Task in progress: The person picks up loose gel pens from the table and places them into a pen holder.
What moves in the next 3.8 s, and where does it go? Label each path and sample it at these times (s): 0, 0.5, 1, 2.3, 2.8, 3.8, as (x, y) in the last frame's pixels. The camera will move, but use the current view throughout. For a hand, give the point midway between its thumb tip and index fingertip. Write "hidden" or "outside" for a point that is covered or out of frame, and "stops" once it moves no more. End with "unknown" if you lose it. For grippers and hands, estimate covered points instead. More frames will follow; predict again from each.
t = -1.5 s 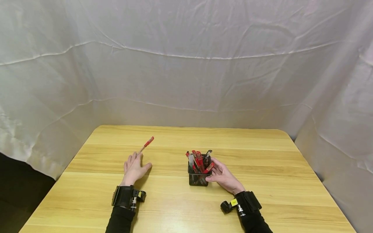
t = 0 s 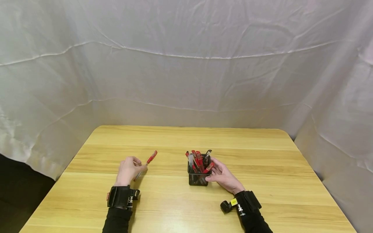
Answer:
red gel pen: (147, 162) (148, 163) (147, 161) (144, 154) (147, 152) (166, 145)
left hand: (145, 167) (147, 165) (146, 164) (145, 155) (149, 152) (168, 148)

